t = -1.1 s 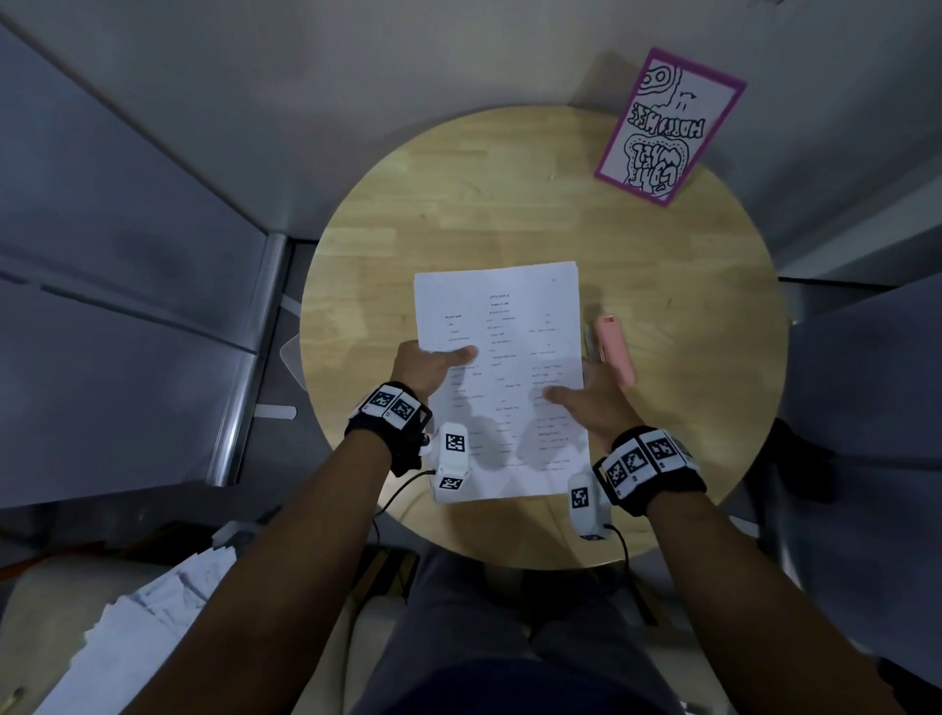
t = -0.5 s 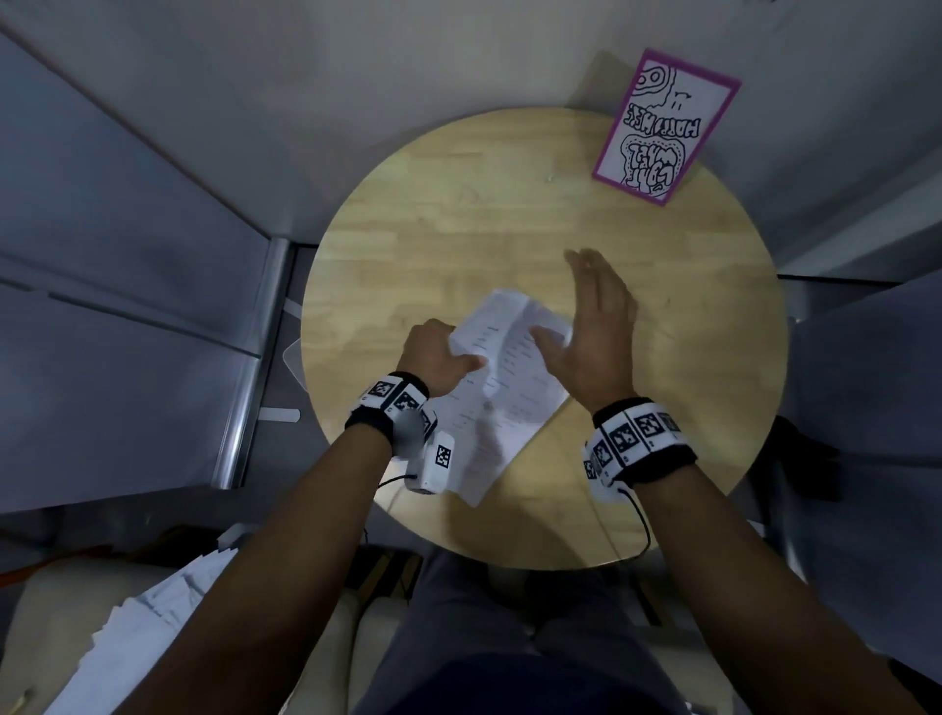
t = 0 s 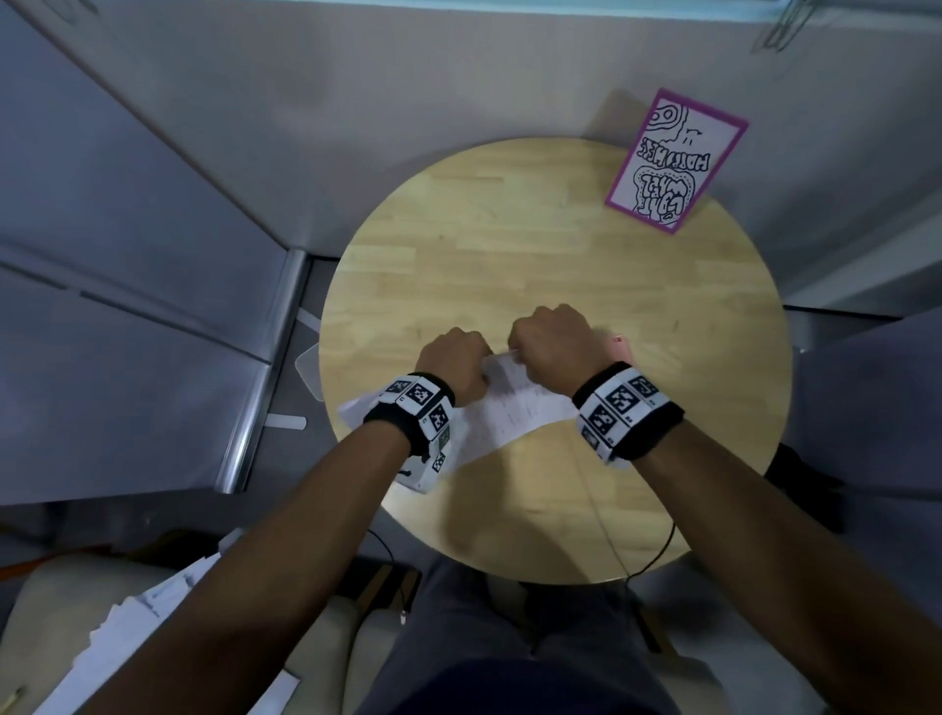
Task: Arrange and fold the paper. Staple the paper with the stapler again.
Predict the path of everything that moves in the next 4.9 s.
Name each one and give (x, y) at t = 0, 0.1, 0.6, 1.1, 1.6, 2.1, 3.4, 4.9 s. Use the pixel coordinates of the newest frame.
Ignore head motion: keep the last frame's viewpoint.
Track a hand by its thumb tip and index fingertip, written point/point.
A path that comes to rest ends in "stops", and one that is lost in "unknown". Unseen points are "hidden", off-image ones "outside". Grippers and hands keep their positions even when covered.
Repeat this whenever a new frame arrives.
white printed paper sheets: (486, 408) (497, 397) (502, 382) (492, 286) (522, 304) (517, 292) (499, 428) (519, 426)
pink stapler: (620, 351) (620, 351) (620, 351) (620, 351) (620, 351) (620, 351) (620, 351) (658, 300)
left hand: (478, 376)/(470, 379) (459, 375)/(455, 362) (439, 346)/(430, 340) (454, 300)/(434, 277) (458, 312)/(451, 299) (460, 317)/(452, 299) (526, 385)/(523, 340) (533, 379)/(501, 382)
right hand: (535, 347)/(539, 355) (554, 350)/(560, 362) (548, 357)/(539, 365) (542, 297)/(540, 308) (547, 314)/(550, 301) (550, 315)/(551, 300) (561, 375)/(548, 373) (630, 282)/(649, 274)

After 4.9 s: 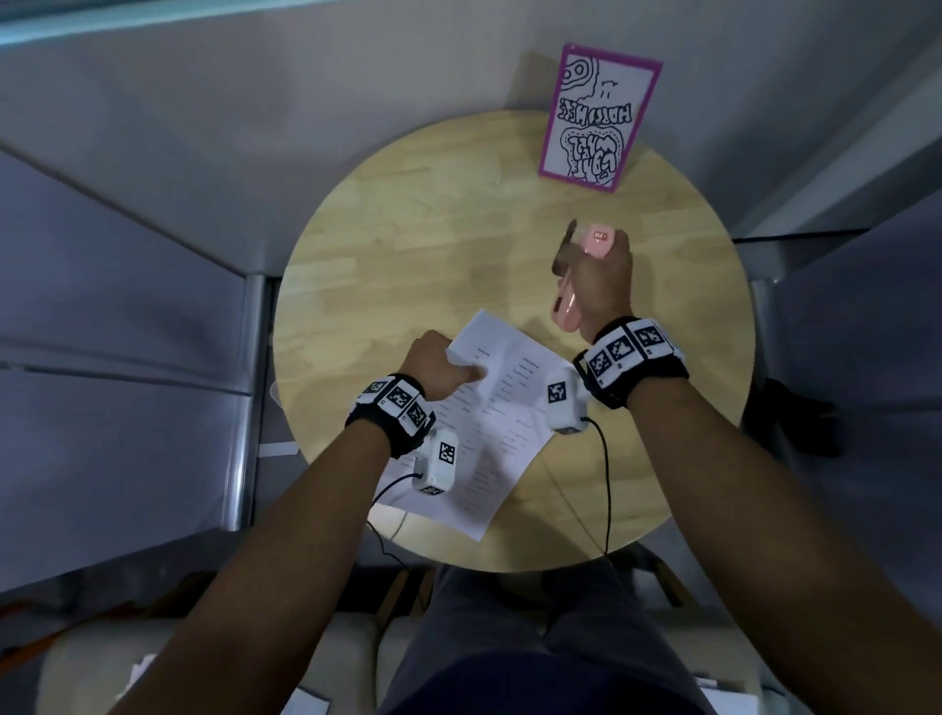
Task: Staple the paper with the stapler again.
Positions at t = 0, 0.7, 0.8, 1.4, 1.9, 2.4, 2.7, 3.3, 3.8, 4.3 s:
white printed paper sheets: (480, 423) (473, 349) (475, 350) (480, 368) (475, 359) (447, 327) (437, 329) (441, 378) (410, 340) (406, 338)
pink stapler: (580, 276) (551, 172) (542, 178) (492, 179) (464, 162) (524, 263) (521, 321) (536, 382) (510, 330) (501, 323)
left hand: (486, 373)/(454, 382) (479, 300)/(444, 314) (479, 295)/(441, 309) (502, 289)/(439, 304) (484, 280)/(437, 304) (398, 266)/(384, 263) (382, 274)/(375, 272) (394, 412)/(396, 398) (363, 375)/(366, 366) (363, 366)/(354, 361)
right hand: (561, 257)/(579, 245) (535, 135)/(549, 115) (519, 140)/(530, 115) (501, 90)/(493, 126) (486, 23)/(479, 83) (520, 159)/(527, 191) (517, 251)/(513, 286) (501, 349)/(523, 373) (493, 332)/(519, 326) (472, 323)/(512, 324)

